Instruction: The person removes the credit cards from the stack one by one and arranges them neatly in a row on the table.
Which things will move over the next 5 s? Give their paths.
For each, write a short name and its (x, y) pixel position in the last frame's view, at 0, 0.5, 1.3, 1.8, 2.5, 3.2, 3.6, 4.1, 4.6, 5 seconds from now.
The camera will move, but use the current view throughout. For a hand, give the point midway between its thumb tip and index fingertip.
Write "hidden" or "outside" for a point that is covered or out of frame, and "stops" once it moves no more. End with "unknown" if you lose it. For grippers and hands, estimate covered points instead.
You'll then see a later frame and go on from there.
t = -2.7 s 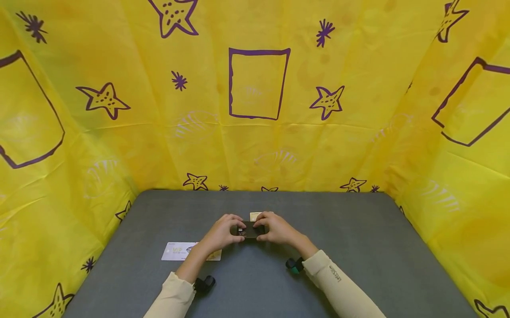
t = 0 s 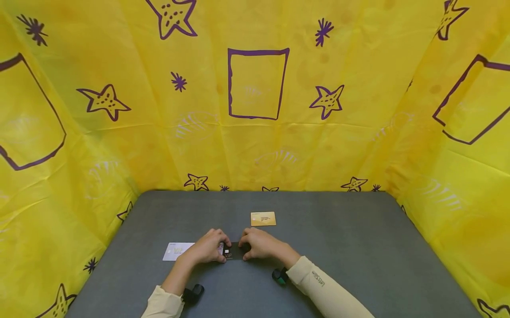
left hand: (223, 257) (222, 257) (224, 253) (229, 238) (240, 223) (247, 222) (252, 221) (256, 222) stops
right hand: (238, 256) (238, 257) (238, 254) (242, 241) (253, 226) (258, 219) (260, 220) stops

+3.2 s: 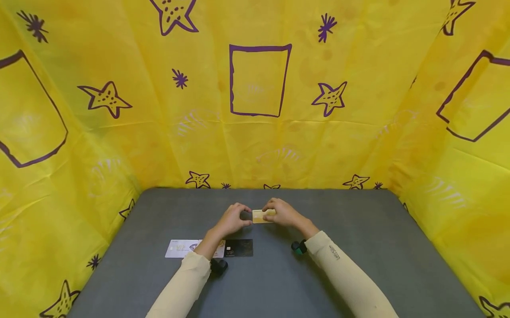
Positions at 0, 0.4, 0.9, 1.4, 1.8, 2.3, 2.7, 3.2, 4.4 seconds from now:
left hand: (249, 219) (253, 219) (258, 220) (260, 220) (260, 220) (259, 219) stops

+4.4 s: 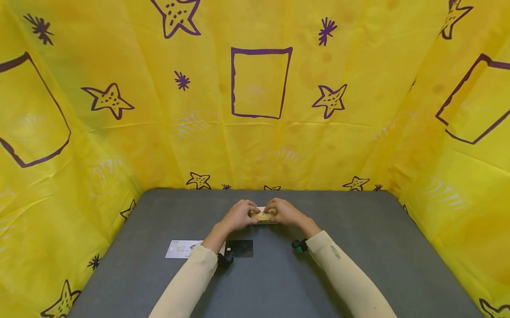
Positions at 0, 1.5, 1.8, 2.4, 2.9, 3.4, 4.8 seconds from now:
gold credit card: (263, 216) (262, 222) (262, 225) (265, 233) (265, 239) (265, 244) (266, 248)
left hand: (256, 219) (254, 226) (255, 229) (255, 239) (256, 245) (256, 249) (255, 254)
right hand: (263, 219) (265, 226) (266, 230) (268, 239) (269, 245) (269, 251) (268, 255)

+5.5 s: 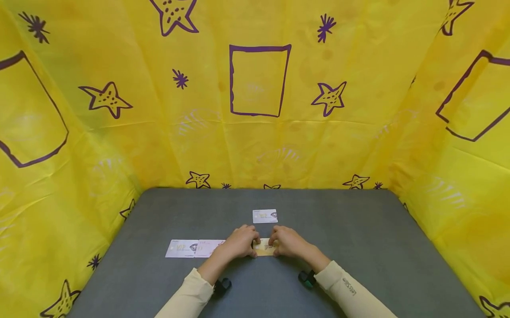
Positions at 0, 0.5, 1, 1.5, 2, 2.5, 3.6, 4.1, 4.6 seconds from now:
left hand: (255, 254) (254, 254) (254, 253) (254, 254) (255, 253) (255, 237) (257, 220) stops
right hand: (269, 254) (268, 254) (269, 253) (268, 254) (269, 254) (270, 239) (266, 219) stops

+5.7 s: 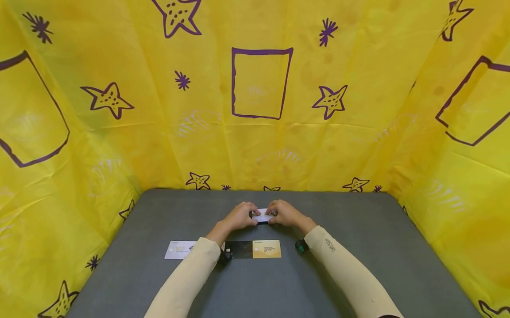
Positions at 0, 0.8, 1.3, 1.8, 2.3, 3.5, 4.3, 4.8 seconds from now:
white credit card: (264, 215) (269, 217) (273, 220) (279, 224) (285, 230) (292, 243) (293, 248) (293, 249)
left hand: (256, 221) (261, 223) (266, 227) (272, 231) (276, 238) (282, 250) (281, 253) (280, 254)
right hand: (265, 221) (271, 223) (276, 227) (283, 231) (289, 237) (296, 250) (298, 253) (295, 254)

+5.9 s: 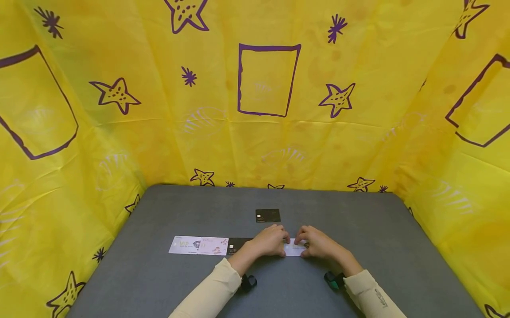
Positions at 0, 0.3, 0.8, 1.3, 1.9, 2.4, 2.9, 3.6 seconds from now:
left hand: (285, 253) (284, 250) (277, 237) (266, 227) (262, 220) stops
right hand: (297, 253) (294, 249) (294, 237) (289, 227) (279, 217) (274, 214) (268, 219) (266, 221)

